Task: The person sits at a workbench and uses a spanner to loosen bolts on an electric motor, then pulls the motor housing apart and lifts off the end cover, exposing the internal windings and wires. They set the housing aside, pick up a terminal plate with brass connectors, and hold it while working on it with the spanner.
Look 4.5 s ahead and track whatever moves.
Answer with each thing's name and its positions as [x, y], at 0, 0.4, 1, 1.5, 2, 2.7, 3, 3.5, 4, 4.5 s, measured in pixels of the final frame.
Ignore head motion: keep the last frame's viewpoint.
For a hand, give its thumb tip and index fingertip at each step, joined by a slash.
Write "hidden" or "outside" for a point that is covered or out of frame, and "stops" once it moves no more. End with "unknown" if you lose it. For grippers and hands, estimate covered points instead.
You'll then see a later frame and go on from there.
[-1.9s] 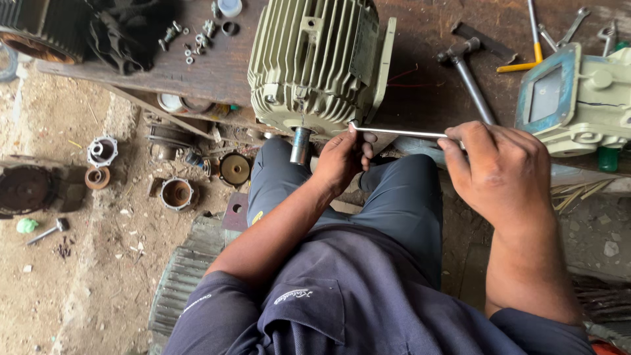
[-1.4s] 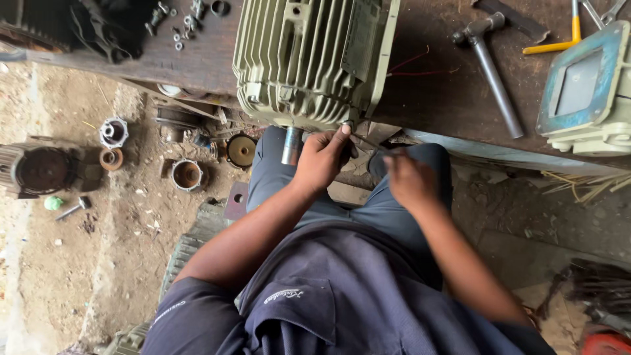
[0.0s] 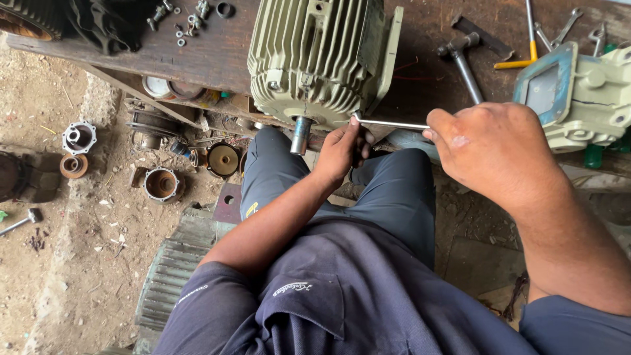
long silver L-shaped wrench: [396, 124] [390, 125] [389, 135] [388, 142] [349, 151] [352, 150] [354, 150] [356, 150] [349, 148] [337, 157]
left hand: [353, 117]/[370, 141] [352, 117]/[368, 142] [350, 119]/[358, 147] [352, 126]/[364, 145] [328, 126]/[334, 139] [329, 128]/[323, 129] [329, 145]/[320, 153] [331, 130]/[337, 139] [333, 126]/[334, 139] [332, 144]/[337, 146]
right hand: [426, 131]/[445, 134] [421, 126]/[442, 138] [418, 144]/[431, 146] [414, 160]/[428, 160] [363, 166]/[370, 164] [306, 149]/[306, 139] [294, 152]/[287, 140] [378, 164]/[386, 161] [360, 156]/[365, 154] [338, 163]/[335, 158]

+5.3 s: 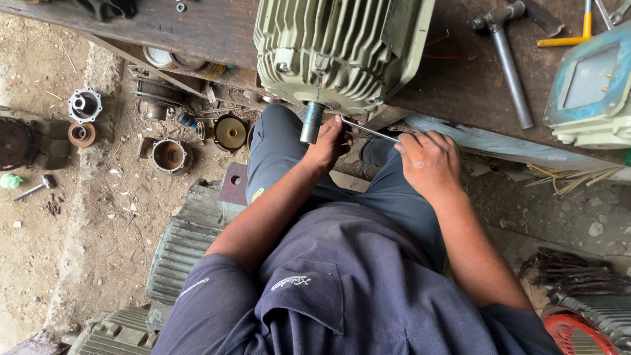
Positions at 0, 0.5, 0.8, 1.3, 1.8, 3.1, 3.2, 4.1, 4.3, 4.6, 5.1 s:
long silver L-shaped wrench: [373, 131] [355, 133] [346, 134] [370, 133] [368, 126] hidden hidden [367, 132] [367, 123] [363, 124] [360, 136]
left hand: [340, 108]/[354, 123] [347, 107]/[350, 108] [348, 113]/[354, 123] [344, 110]/[357, 120] [345, 108]/[362, 122] [334, 155]/[333, 151] [336, 158]/[333, 153] [340, 112]/[355, 120] [342, 108]/[361, 117] [341, 106]/[357, 114] [341, 116]/[348, 121]
right hand: [399, 146]/[404, 143] [318, 117]/[319, 106] [334, 133]/[336, 126] [393, 148]/[401, 148] [404, 139]/[403, 139] [334, 136]/[328, 131] [352, 153]/[347, 150] [394, 145]/[401, 151] [401, 135]/[402, 138] [383, 134]/[394, 134] [359, 136]/[365, 128]

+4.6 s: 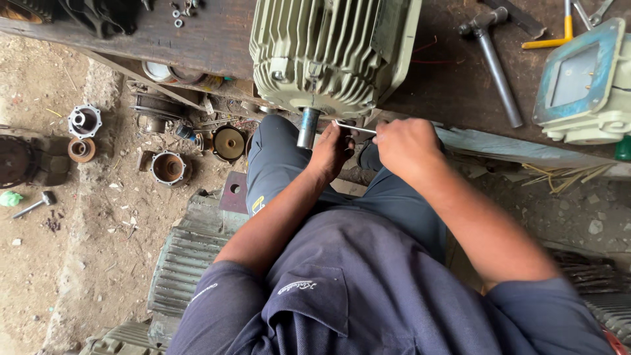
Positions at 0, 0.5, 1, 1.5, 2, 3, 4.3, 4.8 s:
long silver L-shaped wrench: [359, 129] [356, 142] [353, 143] [350, 145] [356, 130] [356, 140] [302, 147] [303, 145]
left hand: [336, 113]/[352, 120] [336, 122]/[344, 127] [323, 159]/[331, 159] [325, 127]/[341, 130] [338, 114]/[350, 117] [326, 124]/[334, 129] [281, 150]/[286, 150] [278, 151]/[284, 154]
right hand: [378, 138]/[389, 138] [355, 142]/[361, 134] [337, 159]/[342, 152] [375, 161]/[379, 161] [386, 145]/[387, 143] [370, 147]/[385, 147] [292, 130]/[296, 115] [295, 125]/[297, 110]

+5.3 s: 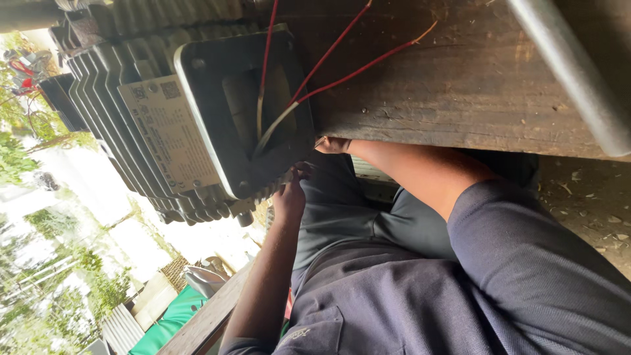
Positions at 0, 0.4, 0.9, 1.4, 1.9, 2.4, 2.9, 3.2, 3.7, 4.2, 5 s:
long silver L-shaped wrench: [318, 142] [321, 137] [348, 147] [336, 154] [337, 143] [357, 139] [367, 135] [381, 126] [362, 144] [357, 144] [393, 123]
left hand: [292, 167]/[301, 165] [298, 155]/[308, 152] [308, 138]/[324, 130] [300, 137]/[320, 139] [306, 130]/[331, 132] [315, 128]/[339, 130] [325, 128]/[345, 126] [330, 137]/[340, 119] [329, 133]/[346, 125] [317, 130]/[336, 120] [342, 130]/[359, 123]
right hand: [295, 119]/[286, 103] [308, 135]/[330, 131] [359, 153]/[366, 141] [360, 168]/[376, 170] [357, 156]/[373, 156] [369, 160]/[399, 134] [385, 149]/[417, 126] [393, 126]/[415, 117] [379, 163]/[393, 153] [373, 162]/[395, 155] [413, 123]/[427, 113]

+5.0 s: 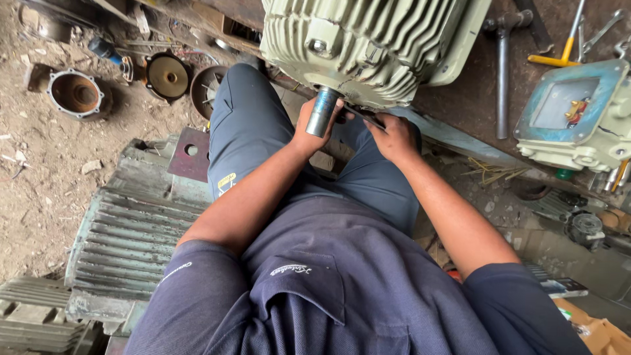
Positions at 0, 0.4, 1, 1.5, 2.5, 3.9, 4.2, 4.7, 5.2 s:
long silver L-shaped wrench: [365, 115] [358, 116] [349, 105] [389, 131] [441, 104] [427, 109] [426, 130] [313, 16] hidden
left hand: [342, 101]/[344, 105] [343, 105]/[339, 107] [340, 95]/[337, 101] [363, 107]/[373, 113] [396, 84]/[414, 105] [381, 85]/[397, 109] [371, 120]/[374, 120] [320, 50]/[303, 36] [338, 56]/[323, 31]
right hand: [367, 123]/[373, 121] [353, 117]/[353, 117] [331, 98]/[342, 100] [397, 144]/[410, 137] [474, 126]/[501, 130] [458, 133]/[476, 135] [467, 156]/[492, 147] outside [292, 33]/outside

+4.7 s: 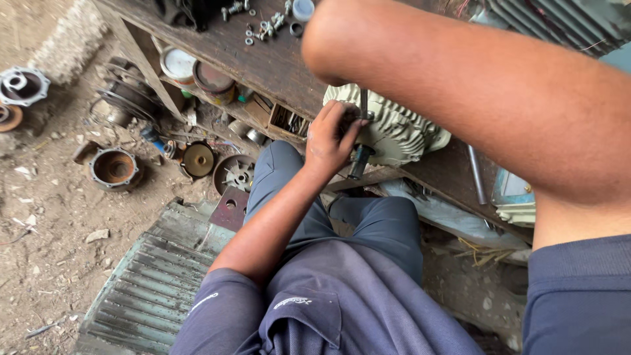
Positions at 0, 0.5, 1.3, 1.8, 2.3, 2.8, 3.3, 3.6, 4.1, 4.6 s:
long silver L-shaped wrench: [364, 101] hidden hidden [377, 105] [385, 111] [385, 114] [384, 115] [391, 115] [308, 172] [263, 154]
left hand: [362, 122]/[354, 113] [368, 130]/[360, 115] [366, 122]/[371, 98] [361, 119]/[374, 98] [349, 120]/[370, 96] [349, 118]/[369, 97] [347, 114]/[365, 96] [354, 116]/[360, 98] [281, 145]/[301, 148] [321, 144]/[313, 140]
right hand: [368, 83]/[369, 74] [351, 108]/[349, 93] [381, 70]/[384, 61] [407, 81]/[416, 78] [414, 98]/[437, 98] [409, 111]/[436, 107] [412, 116]/[436, 115] [413, 117]/[440, 113] [330, 198]/[332, 188] [264, 142]/[250, 136]

